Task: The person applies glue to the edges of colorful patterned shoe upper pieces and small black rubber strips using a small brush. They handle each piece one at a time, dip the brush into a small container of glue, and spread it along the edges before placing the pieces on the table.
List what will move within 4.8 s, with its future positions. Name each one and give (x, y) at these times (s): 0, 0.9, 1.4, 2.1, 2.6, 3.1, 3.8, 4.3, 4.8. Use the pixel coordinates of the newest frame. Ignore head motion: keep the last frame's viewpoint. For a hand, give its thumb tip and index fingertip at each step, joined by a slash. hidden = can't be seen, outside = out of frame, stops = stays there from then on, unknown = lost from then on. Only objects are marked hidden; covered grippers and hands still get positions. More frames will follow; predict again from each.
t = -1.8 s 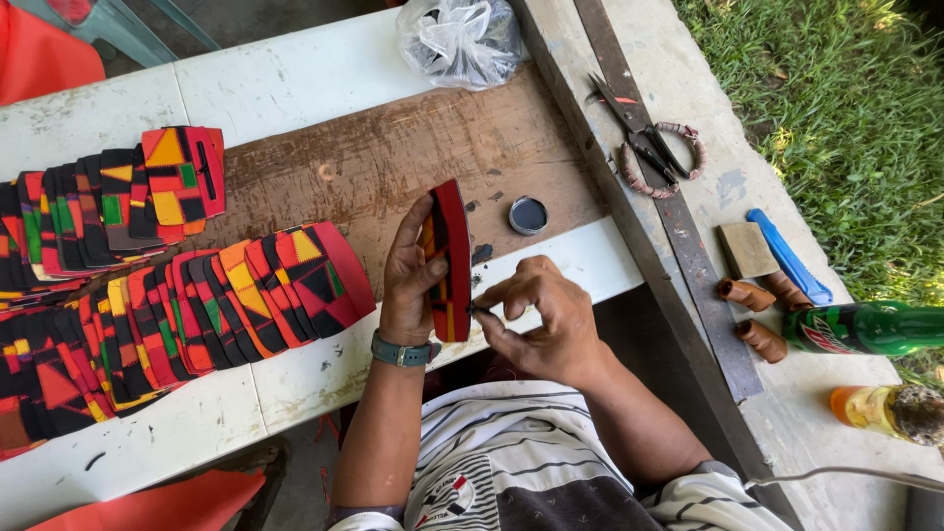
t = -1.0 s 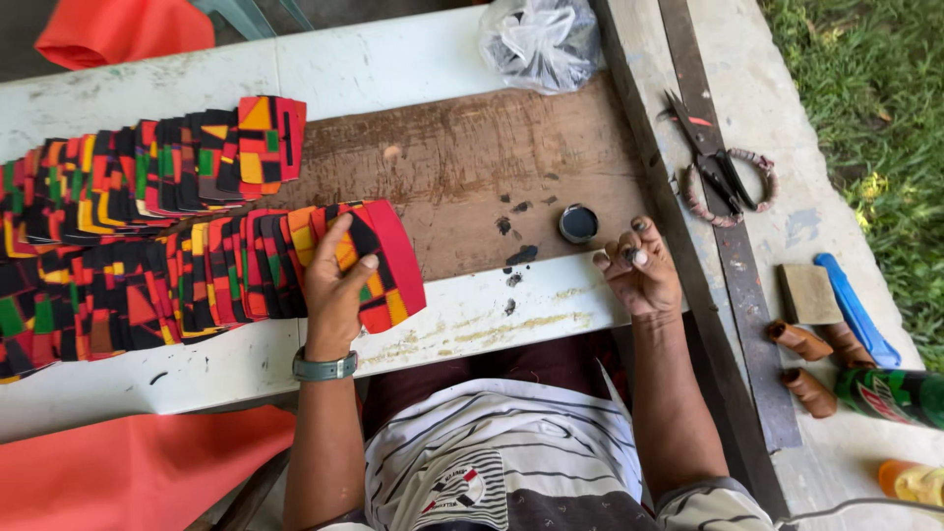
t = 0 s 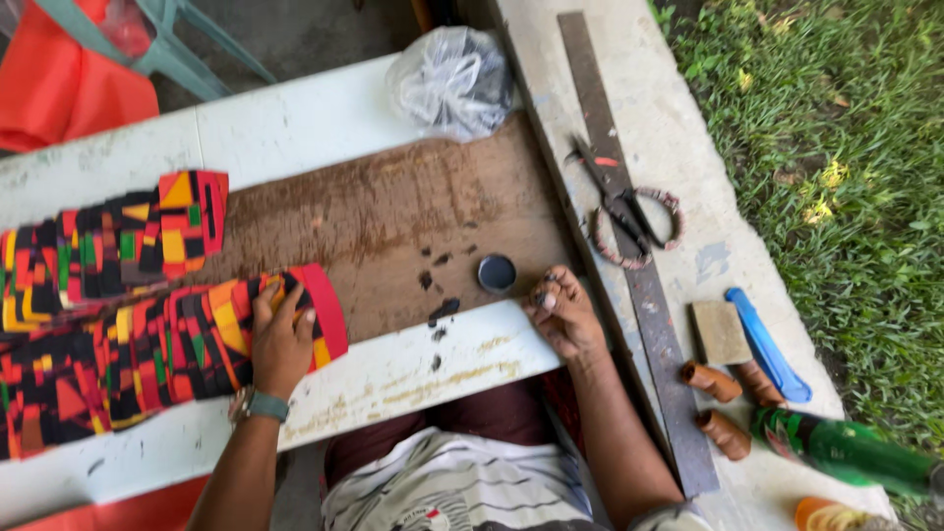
red patchwork shoe upper piece: (311, 316) (288, 337) stops
small glue brush: (543, 296) (415, 278) (426, 272) (453, 253) (463, 238) (427, 283) (424, 321) (426, 289) (453, 272)
clear plastic bag of black strips: (451, 84) (261, 40) (268, 27) (369, 41) (396, 45) (364, 101) (364, 101) (364, 101) (380, 82)
bunch of black rubber strips: hidden hidden hidden (400, 93) (411, 93) (413, 120) (367, 244) stops
left hand: (313, 311)/(299, 283) (295, 80)/(282, 78) (201, 207)/(225, 176) (330, 47)/(336, 39) (374, 57)/(370, 32) (308, 103)/(312, 77) (224, 291)/(218, 257) (290, 117)/(290, 103) (364, 103)/(366, 99)
right hand: (547, 296)/(554, 275) (418, 279)/(422, 250) (427, 271)/(429, 244) (458, 250)/(459, 225) (467, 238)/(470, 217) (428, 281)/(431, 257) (424, 317)/(429, 293) (429, 287)/(432, 263) (455, 272)/(459, 246)

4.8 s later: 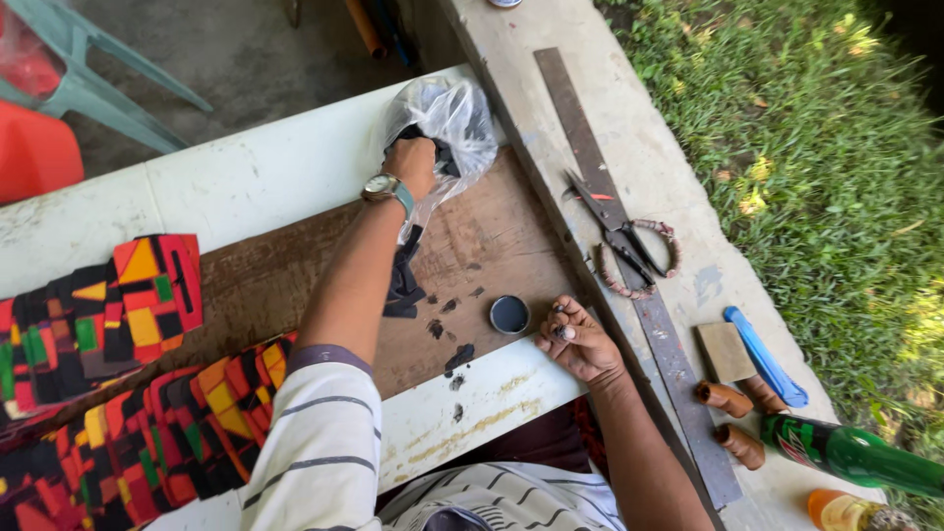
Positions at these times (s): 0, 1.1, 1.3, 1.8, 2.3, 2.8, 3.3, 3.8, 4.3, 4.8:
small glue brush: (561, 332) (550, 328) (554, 321) (555, 316) (558, 331) (553, 375) (543, 395) (542, 382) (549, 368) (549, 375)
clear plastic bag of black strips: (441, 136) (423, 120) (426, 125) (426, 131) (418, 162) (362, 181) stops
left hand: (435, 162)/(436, 157) (381, 90)/(422, 40) (386, 108)/(416, 61) (398, 147)/(394, 106) (372, 177)/(378, 167) (361, 355)/(325, 311) (308, 373)/(303, 362) (427, 306)/(445, 270) (343, 254)/(330, 223) (411, 291)/(411, 284)
right hand: (565, 333)/(561, 305) (556, 328)/(552, 303) (559, 322)/(556, 296) (559, 315)/(555, 291) (563, 331)/(561, 306) (556, 372)/(553, 347) (547, 389)/(544, 368) (546, 379)/(543, 357) (551, 364)/(549, 340) (554, 374)/(552, 351)

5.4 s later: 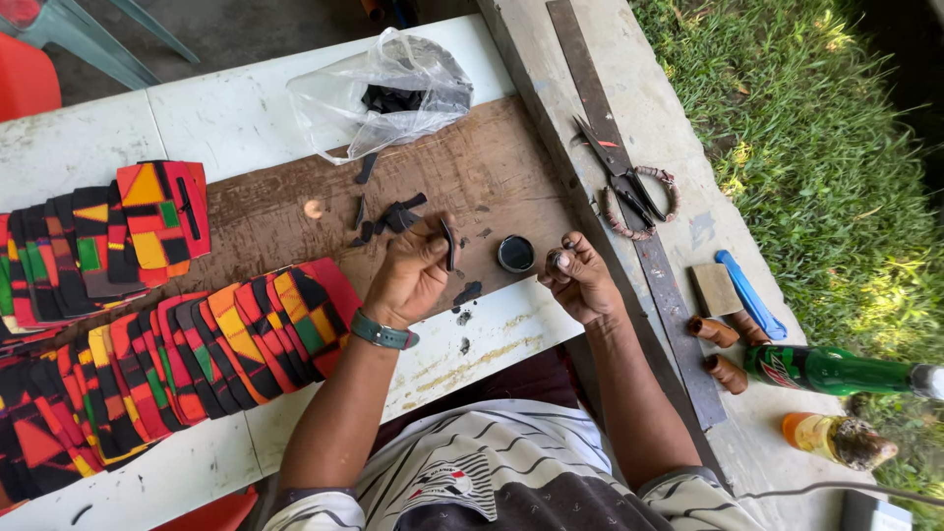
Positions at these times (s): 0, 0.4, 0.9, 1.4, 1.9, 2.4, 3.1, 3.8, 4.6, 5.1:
small glue brush: (556, 260) (531, 257) (512, 248) (531, 234) (554, 221) (559, 218) (544, 237) (543, 230) (540, 248) (542, 251)
small black rubber strip: (448, 243) (445, 292) (415, 309) (439, 266) (504, 230) (503, 220) (488, 215) (503, 246) (504, 239) (486, 210)
left hand: (440, 240)/(448, 218) (437, 290)/(434, 271) (412, 305)/(408, 295) (444, 272)/(430, 244) (509, 238)/(498, 206) (507, 226)/(489, 201) (476, 233)/(472, 198) (489, 262)/(491, 218) (494, 257)/(493, 213) (489, 223)/(460, 183)
right hand: (563, 257)/(568, 245) (522, 264)/(535, 250) (511, 253)/(516, 238) (524, 239)/(542, 224) (545, 232)/(576, 205) (549, 228)/(581, 202) (536, 248)/(583, 234) (526, 231)/(578, 225) (528, 256)/(576, 248) (554, 255)/(565, 237)

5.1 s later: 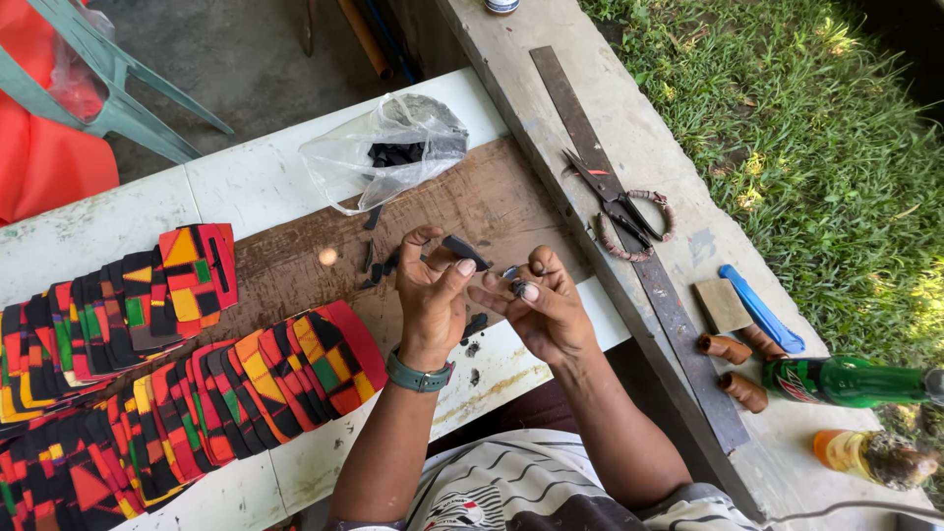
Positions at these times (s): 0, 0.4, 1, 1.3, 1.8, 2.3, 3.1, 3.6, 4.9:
small glue brush: (516, 286) (498, 286) (517, 258) (520, 270) (523, 255) (523, 266) (521, 270) (514, 283) (508, 289)
small black rubber strip: (465, 252) (460, 253) (461, 281) (459, 287) (457, 285) (479, 284) (471, 282) (470, 278) (478, 291)
left hand: (467, 264)/(440, 230) (461, 266)/(435, 237) (465, 290)/(463, 279) (456, 296)/(453, 288) (459, 283)/(455, 276) (489, 286)/(475, 266) (478, 285)/(459, 270) (463, 280)/(455, 261) (469, 304)/(466, 265)
right hand: (526, 289)/(539, 272) (505, 285)/(523, 270) (517, 262)/(542, 246) (518, 276)/(520, 262) (521, 265)/(528, 250) (517, 274)/(542, 249) (508, 280)/(539, 258) (506, 291)/(541, 273) (496, 293)/(533, 279)

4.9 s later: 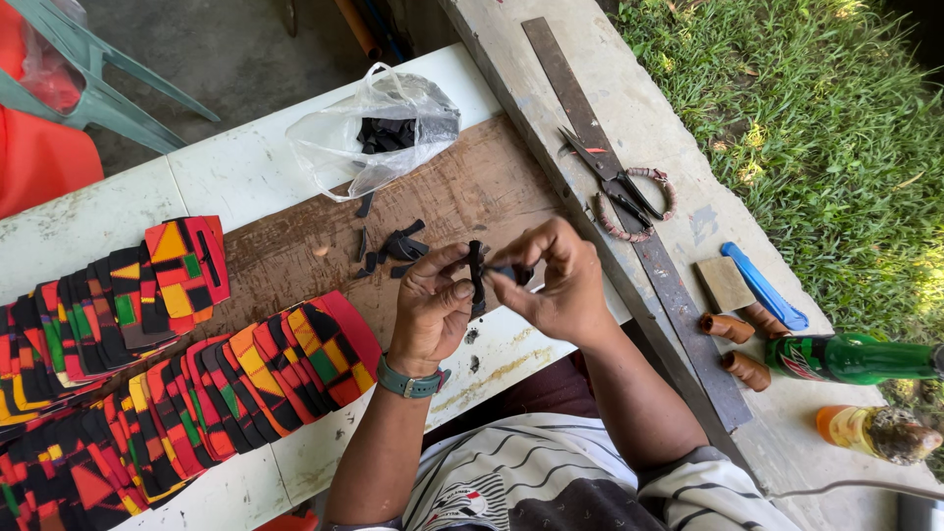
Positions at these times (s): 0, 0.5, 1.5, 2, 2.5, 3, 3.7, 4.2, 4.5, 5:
small glue brush: (506, 271) (517, 241) (579, 258) (565, 280) (549, 296) (550, 291) (523, 265) (494, 281) (503, 287) (523, 259)
small black rubber strip: (476, 274) (480, 276) (515, 125) (506, 144) stops
small black rubber strip: hidden hidden hidden hidden (406, 234) (416, 229) (447, 263) (458, 283) (459, 282) (440, 285)
left hand: (466, 288)/(462, 248) (474, 288)/(468, 246) (542, 100)/(520, 74) (408, 183)/(401, 183) (390, 251)/(379, 254) (417, 226)/(409, 216) (449, 268)/(429, 246) (456, 287)/(432, 269) (458, 284)/(428, 268) (435, 280)/(430, 271)
right hand: (493, 276)/(532, 260) (515, 249)/(550, 237) (581, 256)/(593, 250) (569, 277)/(579, 271) (550, 293)/(561, 286) (552, 289)/(565, 283) (525, 274)/(560, 248) (484, 286)/(518, 262) (494, 290)/(531, 270) (521, 267)/(527, 250)

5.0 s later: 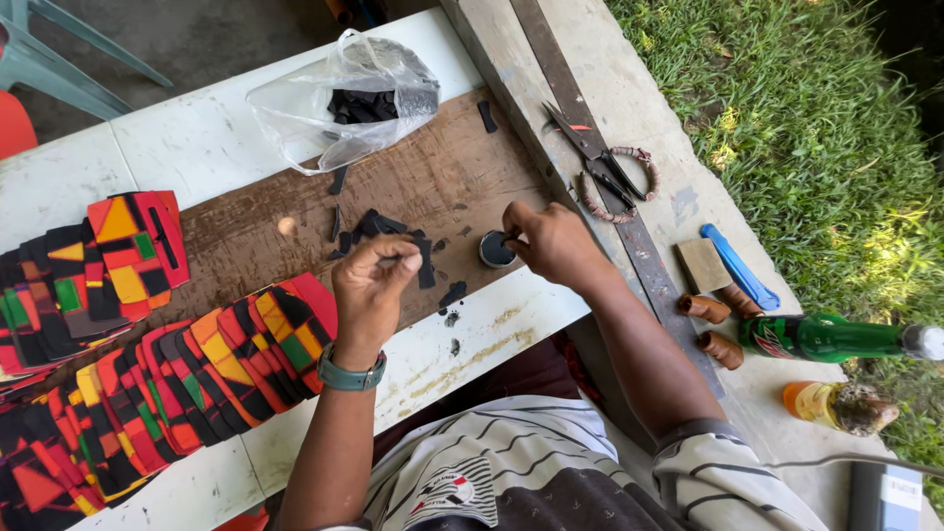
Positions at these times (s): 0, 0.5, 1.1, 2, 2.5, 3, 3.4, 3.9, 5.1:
small glue brush: (509, 236) (496, 234) (491, 282) (490, 245) (489, 308) (469, 342) (469, 307) (498, 241) (492, 260)
small black rubber strip: (423, 263) (419, 258) (458, 254) (461, 283) (459, 278) (428, 252) (441, 254) (418, 281) (446, 277)
left hand: (418, 258)/(412, 248) (414, 276)/(410, 255) (446, 264)/(444, 221) (448, 294)/(448, 250) (449, 288)/(449, 246) (426, 263)/(407, 224) (441, 263)/(420, 227) (416, 294)/(410, 281) (459, 285)/(436, 262)
right hand: (506, 244)/(513, 226) (495, 240)/(498, 225) (486, 294)/(532, 275) (482, 254)/(527, 245) (486, 315)/(527, 304) (475, 345)/(505, 322) (468, 318)/(497, 299) (498, 249)/(497, 228) (490, 271)/(512, 239)

